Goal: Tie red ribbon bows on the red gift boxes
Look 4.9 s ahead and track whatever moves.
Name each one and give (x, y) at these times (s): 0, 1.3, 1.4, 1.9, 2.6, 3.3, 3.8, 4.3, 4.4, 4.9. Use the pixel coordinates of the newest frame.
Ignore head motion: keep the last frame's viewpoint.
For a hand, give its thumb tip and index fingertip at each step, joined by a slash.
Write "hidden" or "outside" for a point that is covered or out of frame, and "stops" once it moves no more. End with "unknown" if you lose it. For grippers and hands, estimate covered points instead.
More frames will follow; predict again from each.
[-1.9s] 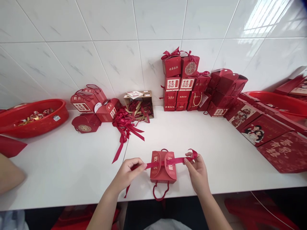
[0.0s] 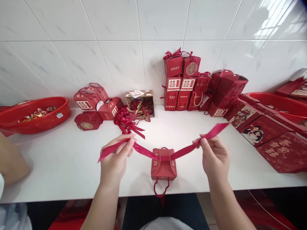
small red gift box with white label and rope handle: (164, 164) (164, 164) (164, 164) (164, 164) (162, 162) (165, 163) (168, 169) (166, 169) (166, 169) (166, 167)
red satin ribbon: (164, 158) (161, 149) (161, 148) (162, 155) (161, 158) (164, 158) stops
left hand: (134, 141)/(133, 137) (156, 142)/(155, 138) (154, 139)/(155, 137) (125, 154)/(121, 155) (157, 158)/(151, 159) (155, 172)/(155, 176) (158, 161)/(170, 154) (162, 161)/(169, 167) (162, 161)/(169, 167) (157, 159)/(163, 161)
right hand: (203, 140)/(201, 138) (173, 146)/(163, 146) (174, 147)/(162, 147) (201, 149)/(196, 148) (170, 156)/(171, 149) (176, 153)/(174, 155) (164, 160)/(163, 162) (169, 166)/(167, 167) (168, 166)/(167, 167) (172, 164)/(172, 166)

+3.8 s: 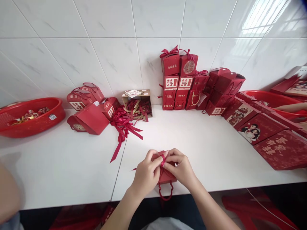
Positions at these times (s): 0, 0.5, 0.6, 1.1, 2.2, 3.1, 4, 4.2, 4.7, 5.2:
small red gift box with white label and rope handle: (166, 171) (164, 172) (164, 172) (164, 169) (162, 165) stops
left hand: (156, 163)/(168, 156) (160, 163)/(167, 170) (160, 163)/(167, 169) (155, 161)/(161, 163) (149, 160)/(150, 165) (149, 172)/(151, 158) stops
right hand: (162, 162)/(161, 165) (167, 168)/(165, 170) (166, 168)/(165, 169) (170, 166)/(170, 168) (176, 162)/(177, 164) (161, 177)/(167, 158) (161, 177)/(167, 158) stops

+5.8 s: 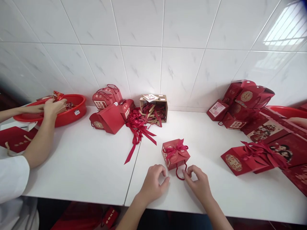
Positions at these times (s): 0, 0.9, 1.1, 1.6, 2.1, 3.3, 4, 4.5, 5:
small red gift box with white label and rope handle: (176, 154) (176, 154) (176, 154) (179, 119) (173, 108) (176, 107) (176, 107) (175, 109) (178, 109)
red satin ribbon: (177, 149) (177, 149) (177, 149) (180, 114) (173, 104) (177, 102) (176, 103) (175, 104) (178, 104)
small red gift box with bow: (238, 160) (215, 144) (203, 135) (193, 119) (185, 108) (188, 109) (187, 109) (186, 110) (189, 110)
small red gift box with bow: (261, 158) (234, 137) (216, 126) (204, 114) (198, 108) (199, 108) (199, 109) (199, 110) (202, 110)
left hand: (167, 177)/(168, 175) (174, 179)/(176, 163) (172, 173)/(167, 152) (177, 125)/(172, 120) (175, 120)/(173, 114) (175, 115)/(173, 108) (176, 116)/(171, 108) (172, 107)/(170, 106) (175, 110)/(174, 108)
right hand: (183, 171)/(187, 174) (227, 143)/(234, 140) (210, 145)/(226, 140) (189, 124)/(204, 116) (186, 118)/(186, 115) (200, 109)/(203, 109) (199, 109)/(205, 107) (201, 110)/(205, 108) (201, 110)/(206, 110)

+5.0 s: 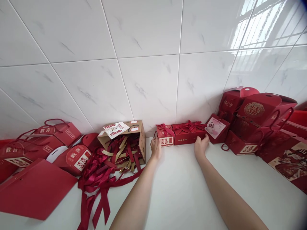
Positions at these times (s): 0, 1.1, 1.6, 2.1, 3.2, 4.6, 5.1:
small red gift box with white label and rope handle: (166, 136) (173, 135) stops
red satin ribbon: (165, 130) (172, 128) stops
small red gift box with bow: (181, 134) (189, 134) stops
small red gift box with bow: (198, 132) (205, 133) stops
bunch of loose red ribbons: (96, 174) (96, 174) (96, 174) (96, 174) (100, 168) (104, 167) (104, 167)
left hand: (162, 140)/(160, 137) (165, 141)/(164, 138) (166, 155)/(164, 150) outside/(127, 227) (120, 170)/(118, 163) (145, 198)/(145, 179) (142, 208)/(143, 188)
right hand: (198, 134)/(203, 132) (178, 144)/(179, 146) (179, 149)/(180, 148) (180, 180)/(182, 176) (151, 164)/(155, 162) (177, 172)/(172, 171) (159, 186)/(155, 189)

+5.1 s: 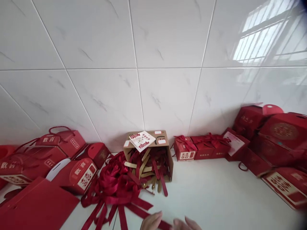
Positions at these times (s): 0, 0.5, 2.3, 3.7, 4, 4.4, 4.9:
large plain red box: (36, 208) (36, 208) outside outside hidden hidden hidden
red gift box with gold emblem and red rope handle: (15, 229) (15, 229) (15, 229) (15, 229) (15, 229) (15, 229) (29, 226)
left hand: outside/(163, 217) outside/(170, 221) outside unknown

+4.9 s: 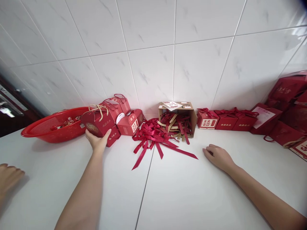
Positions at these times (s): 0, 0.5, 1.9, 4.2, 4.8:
red gift box with gold rope handle: (98, 121) (104, 136) (199, 135) (235, 125) (235, 125)
red gift box with gold emblem and red rope handle: (111, 135) (120, 155) (201, 159) (236, 166) hidden
red gift box with pink picture panel: (264, 119) (264, 119) (265, 113) hidden outside
left hand: (111, 130)/(86, 128) (118, 147)/(103, 136) (198, 156)/(179, 131) (251, 156)/(278, 163) (244, 149)/(267, 157)
right hand: (204, 149)/(212, 157) (203, 148)/(208, 154) (257, 120)/(260, 118) unknown

